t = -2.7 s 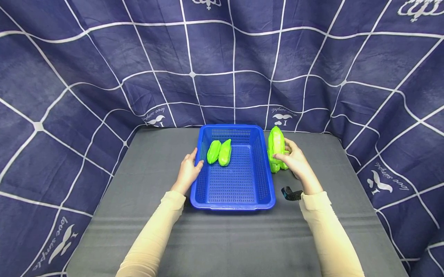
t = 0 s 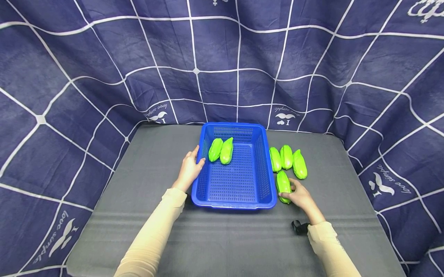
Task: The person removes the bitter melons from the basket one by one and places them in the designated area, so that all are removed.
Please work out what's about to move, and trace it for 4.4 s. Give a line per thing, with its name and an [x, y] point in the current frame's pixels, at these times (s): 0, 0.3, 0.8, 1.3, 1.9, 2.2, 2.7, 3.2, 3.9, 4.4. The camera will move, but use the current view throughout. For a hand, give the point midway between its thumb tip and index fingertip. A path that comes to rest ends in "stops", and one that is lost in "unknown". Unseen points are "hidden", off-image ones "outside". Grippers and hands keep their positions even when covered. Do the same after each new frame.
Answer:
right hand: [286, 189] [286, 188] [286, 187] [290, 179] [284, 158] [273, 149] [253, 142] [238, 145] [229, 152] [226, 155]

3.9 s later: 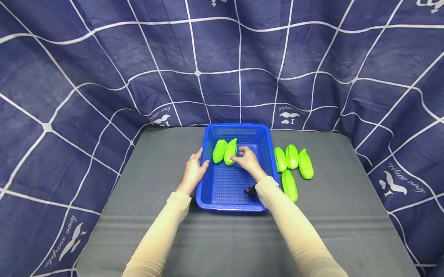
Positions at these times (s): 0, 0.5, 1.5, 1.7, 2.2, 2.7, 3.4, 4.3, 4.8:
green bitter melon with pointed tip: [230, 152] [231, 152] [231, 152] [231, 152] [234, 150] [240, 141] [261, 137] [291, 153] [304, 164]
right hand: [232, 153] [230, 156] [230, 157] [231, 157] [237, 155] [243, 147] [266, 145] [297, 160] [310, 172]

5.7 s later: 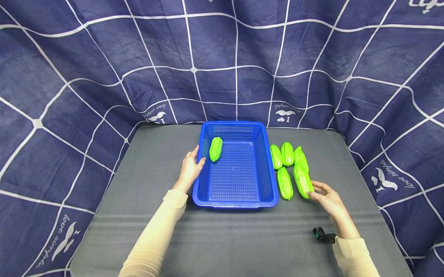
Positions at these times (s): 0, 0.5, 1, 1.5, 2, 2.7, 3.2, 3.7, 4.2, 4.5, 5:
green bitter melon with pointed tip: [302, 181] [302, 186] [298, 190] stops
right hand: [310, 189] [309, 194] [305, 198] [302, 199] [303, 198] [306, 188] [298, 173] [290, 163] [274, 153] [265, 150] [247, 147]

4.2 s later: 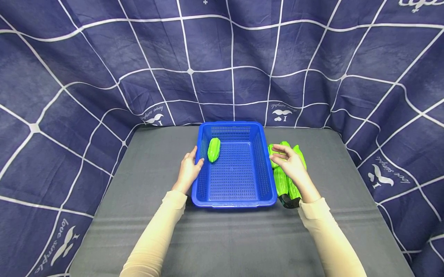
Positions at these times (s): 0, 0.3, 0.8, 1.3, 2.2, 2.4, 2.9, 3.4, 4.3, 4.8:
right hand: [271, 151] [262, 149] [244, 147] [233, 147] [222, 149] [221, 150] [218, 151] [216, 151] [214, 154] [212, 153]

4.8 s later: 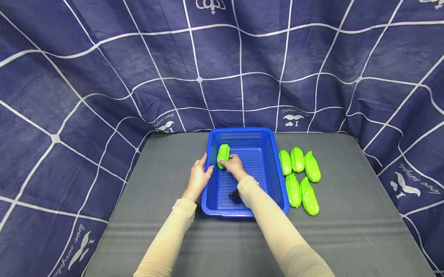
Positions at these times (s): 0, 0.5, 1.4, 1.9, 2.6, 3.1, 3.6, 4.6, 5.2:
green bitter melon: [223, 156] [223, 155] [226, 148] [233, 142] [268, 149] [292, 157] [317, 170] [326, 198] [324, 199]
right hand: [222, 159] [220, 159] [227, 152] [234, 147] [272, 155] [298, 164] [324, 177] [332, 206] [330, 206]

